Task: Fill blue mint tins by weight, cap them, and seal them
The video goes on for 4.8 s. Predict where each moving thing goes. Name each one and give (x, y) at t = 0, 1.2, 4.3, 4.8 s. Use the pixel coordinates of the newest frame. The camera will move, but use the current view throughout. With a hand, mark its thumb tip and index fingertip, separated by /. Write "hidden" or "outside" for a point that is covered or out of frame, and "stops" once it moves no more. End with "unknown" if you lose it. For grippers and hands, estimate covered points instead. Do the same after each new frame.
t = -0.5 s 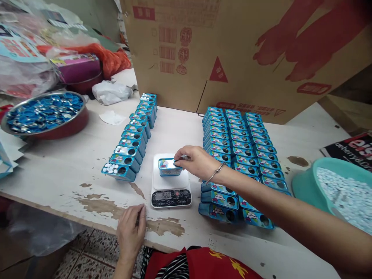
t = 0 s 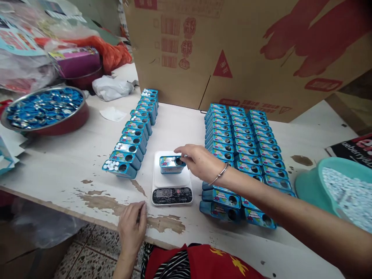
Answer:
right hand: (183, 157)/(173, 155) (186, 150)/(181, 150) unknown

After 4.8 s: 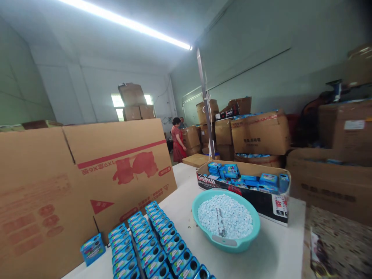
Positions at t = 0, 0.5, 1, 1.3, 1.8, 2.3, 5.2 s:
blue mint tin: hidden outside outside (108, 267) stops

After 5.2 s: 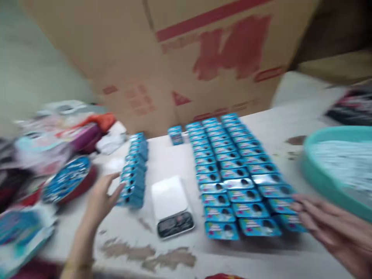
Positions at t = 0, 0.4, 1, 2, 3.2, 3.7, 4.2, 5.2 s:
blue mint tin: (129, 201) (129, 206) (166, 194) (161, 197) stops
small white mints: hidden hidden hidden hidden hidden hidden (253, 159) (164, 180)
left hand: (124, 188)/(120, 178) (124, 216)/(124, 212) (166, 199)/(163, 199) (137, 235)/(137, 231) (136, 242)/(136, 239) stops

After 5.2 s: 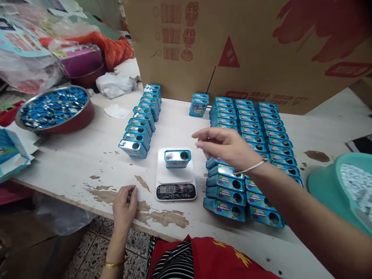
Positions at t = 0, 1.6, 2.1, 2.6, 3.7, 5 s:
blue mint tin: (133, 149) (133, 149) (136, 149) (184, 159) (177, 156) (177, 156)
small white mints: (199, 141) (273, 194) (254, 202) (259, 221) hidden hidden
left hand: (137, 190)/(136, 188) (195, 108)/(195, 96) (134, 154)/(133, 154) (186, 160)/(184, 160) (160, 164)/(162, 156) unknown
right hand: (198, 145)/(193, 140) (276, 187)/(261, 182) (261, 202)/(248, 192) (271, 218)/(248, 215) (199, 160)/(196, 163) outside

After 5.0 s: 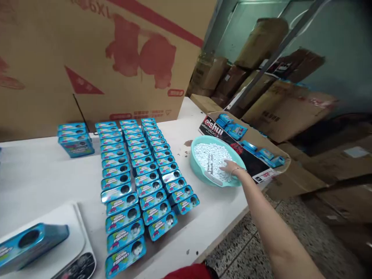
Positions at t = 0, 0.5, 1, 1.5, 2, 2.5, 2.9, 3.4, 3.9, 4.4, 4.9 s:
blue mint tin: (32, 246) (32, 246) (32, 246) (32, 246) (32, 246) (32, 246) (32, 246) (72, 164) (78, 162) stops
blue mint tin: outside outside outside outside outside outside outside outside outside outside (15, 268)
small white mints: hidden hidden hidden hidden (23, 244) (65, 245) hidden hidden hidden (150, 246) hidden

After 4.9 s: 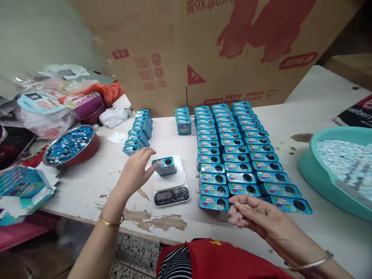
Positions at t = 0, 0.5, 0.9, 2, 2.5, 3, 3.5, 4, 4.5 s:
small white mints: hidden hidden hidden hidden hidden (303, 139) (169, 160) (180, 160) (195, 160)
left hand: (159, 164)/(157, 157) (144, 203)/(141, 196) (143, 203)/(140, 196) (173, 174)/(171, 160) (150, 182)/(146, 171) (145, 205)/(141, 197) (143, 207)/(141, 202) stops
right hand: (235, 203)/(229, 204) (178, 174)/(182, 180) (166, 162)/(167, 164) (366, 184)/outside unknown

